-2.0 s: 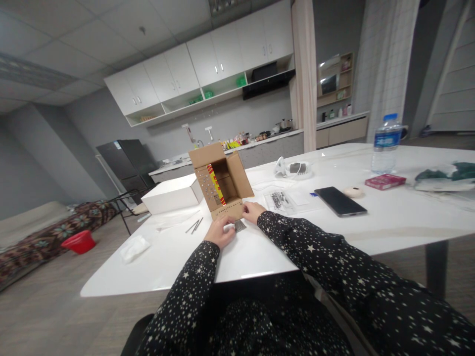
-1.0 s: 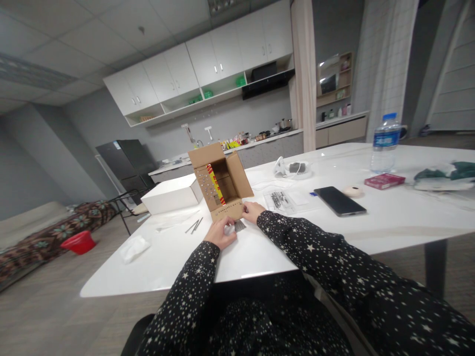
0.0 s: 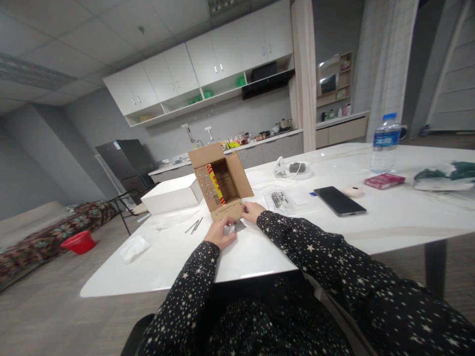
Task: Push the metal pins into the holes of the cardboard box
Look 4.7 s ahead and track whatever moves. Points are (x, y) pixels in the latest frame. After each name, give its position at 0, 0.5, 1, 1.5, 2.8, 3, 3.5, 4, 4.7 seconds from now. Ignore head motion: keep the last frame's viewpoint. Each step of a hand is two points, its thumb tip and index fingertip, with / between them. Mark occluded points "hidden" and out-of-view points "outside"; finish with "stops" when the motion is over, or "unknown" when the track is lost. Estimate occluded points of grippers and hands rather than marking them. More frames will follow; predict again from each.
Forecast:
thin metal pin: hidden hidden (230, 226) (229, 225) (213, 213) stops
left hand: (234, 233)/(235, 225) (234, 232)/(235, 224) (233, 230)/(236, 224) (233, 224)/(238, 223) (214, 213)/(216, 211) (213, 213)/(216, 211) (214, 213)/(217, 211) (216, 213)/(219, 212) (217, 215)/(218, 214)

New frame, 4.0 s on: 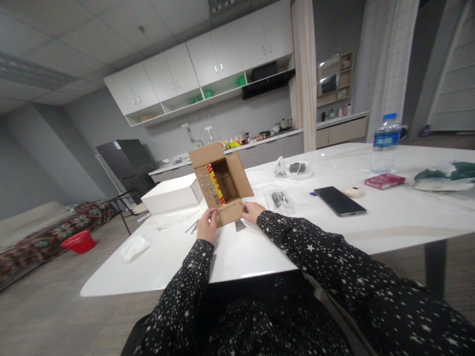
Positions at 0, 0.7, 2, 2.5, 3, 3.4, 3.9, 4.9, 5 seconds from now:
left hand: (216, 213)/(218, 211) (217, 214)/(217, 214) (227, 222)/(229, 219) (234, 229)/(236, 226) (234, 230)/(237, 226) (234, 231)/(237, 226) (234, 232)/(237, 225) (233, 227)/(236, 224) (232, 225)/(237, 223)

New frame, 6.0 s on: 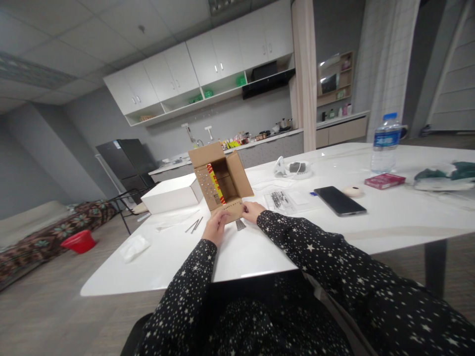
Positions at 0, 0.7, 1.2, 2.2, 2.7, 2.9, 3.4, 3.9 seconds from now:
thin metal pin: (223, 215) (216, 213) (214, 212) (214, 212) (215, 212) (216, 212) (219, 213) hidden
left hand: (226, 216)/(230, 215) (217, 213)/(220, 212) (215, 213)/(218, 211) (216, 213)/(217, 212) (219, 213)/(218, 213) (219, 214)/(219, 213) (222, 216)/(222, 215) (223, 217)/(222, 213)

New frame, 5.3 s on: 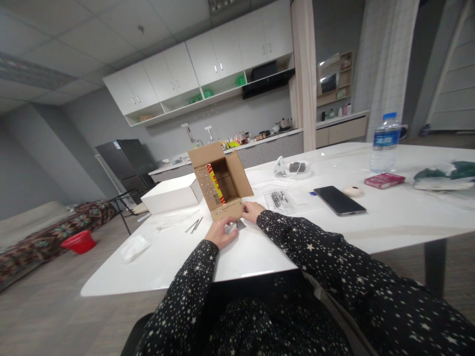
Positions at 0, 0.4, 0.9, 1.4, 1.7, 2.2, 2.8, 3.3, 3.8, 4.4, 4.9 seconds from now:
thin metal pin: hidden hidden (236, 226) (234, 224) (232, 221) (228, 216) (221, 209) (218, 209) (220, 210) (220, 211) hidden
left hand: (236, 231)/(237, 223) (235, 231)/(237, 222) (236, 231)/(238, 222) (234, 224)/(238, 221) (234, 222)/(239, 220) (230, 217)/(234, 217) (221, 210)/(225, 210) (219, 209)/(223, 209) (220, 211)/(223, 209) (221, 212)/(222, 211) (218, 214)/(219, 213)

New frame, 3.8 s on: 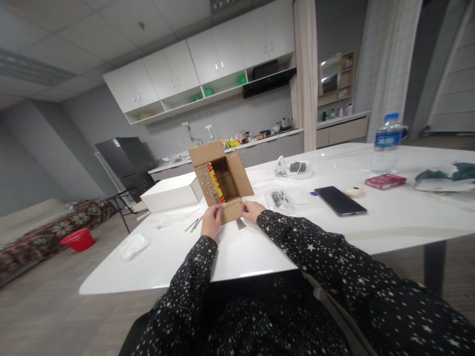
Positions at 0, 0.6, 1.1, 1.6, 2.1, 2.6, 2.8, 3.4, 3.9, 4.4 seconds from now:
thin metal pin: hidden hidden hidden hidden hidden hidden (238, 224) (235, 220) (227, 210) (218, 208)
left hand: (220, 209)/(223, 208) (220, 211)/(222, 210) (217, 213)/(218, 212) (233, 222)/(234, 219) (238, 229)/(239, 222) (238, 229)/(238, 221) (238, 228)/(237, 222) (235, 219)/(238, 219) (227, 212)/(230, 210) (217, 208)/(220, 206)

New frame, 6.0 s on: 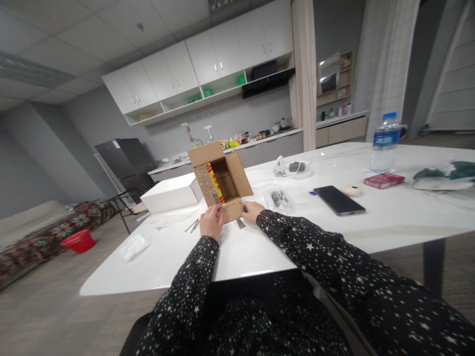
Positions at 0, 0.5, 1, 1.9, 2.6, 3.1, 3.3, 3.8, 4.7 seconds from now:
thin metal pin: hidden hidden hidden (239, 225) (237, 221) (233, 215) (229, 211) (220, 207) (221, 208)
left hand: (222, 210)/(223, 209) (222, 211)/(224, 209) (228, 217)/(230, 215) (238, 229)/(238, 221) (236, 221)/(239, 221) (233, 216)/(237, 216) (230, 214)/(233, 213) (219, 209)/(222, 207) (222, 209)/(223, 207)

